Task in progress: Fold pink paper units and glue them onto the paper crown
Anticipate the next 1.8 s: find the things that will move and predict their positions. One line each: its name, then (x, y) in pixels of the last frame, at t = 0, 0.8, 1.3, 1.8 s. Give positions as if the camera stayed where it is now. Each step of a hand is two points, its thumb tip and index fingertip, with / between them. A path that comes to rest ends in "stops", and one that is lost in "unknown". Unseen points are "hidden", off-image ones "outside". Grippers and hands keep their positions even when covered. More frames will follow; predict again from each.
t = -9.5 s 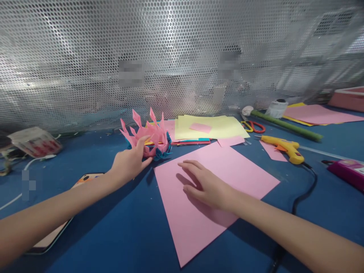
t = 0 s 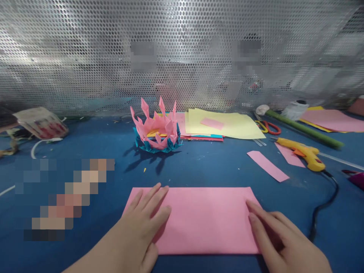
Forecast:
left hand: (146, 234)/(170, 211) (183, 237)/(183, 207) (185, 237)/(188, 198) (178, 244)/(193, 212)

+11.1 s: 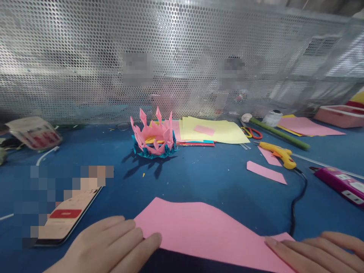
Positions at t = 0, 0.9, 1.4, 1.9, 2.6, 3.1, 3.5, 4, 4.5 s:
large pink paper sheet: hidden hidden hidden (178, 220) (218, 195) (172, 207) (187, 213) (188, 220) (186, 217)

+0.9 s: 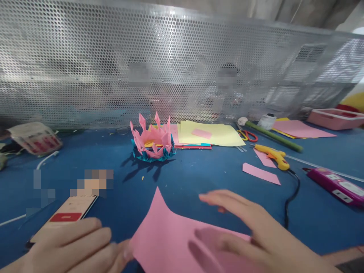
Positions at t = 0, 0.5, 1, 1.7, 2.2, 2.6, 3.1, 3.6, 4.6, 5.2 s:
large pink paper sheet: hidden hidden (176, 217) (214, 195) (170, 208) (185, 215) (186, 222) (184, 218) (179, 217) (186, 218)
right hand: (215, 238)/(200, 202) (172, 196)/(171, 177) (173, 187)/(179, 192) unknown

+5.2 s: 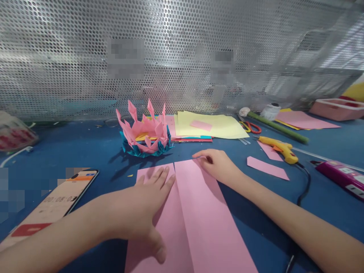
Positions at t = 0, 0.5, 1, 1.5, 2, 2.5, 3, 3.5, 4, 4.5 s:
large pink paper sheet: (185, 223) (189, 221) (183, 221) (186, 219) (189, 214) (189, 211) (193, 206) (192, 208) (193, 208) (198, 206)
left hand: (161, 252)/(172, 174) (170, 244)/(174, 170) (169, 238)/(174, 170) (162, 242)/(179, 181) (161, 267)/(180, 185) (162, 217)/(184, 190) (171, 243)/(180, 178) (175, 241)/(186, 182) (168, 233)/(188, 195) (201, 260)/(188, 186)
right hand: (194, 161)/(194, 158) (194, 158)/(194, 154) (199, 170)/(199, 168) (202, 169)/(202, 169) (200, 166)/(200, 164) (206, 171)/(205, 167) (207, 164)/(205, 163) (214, 176)/(211, 171) (215, 180)/(212, 178) (211, 168)/(208, 166)

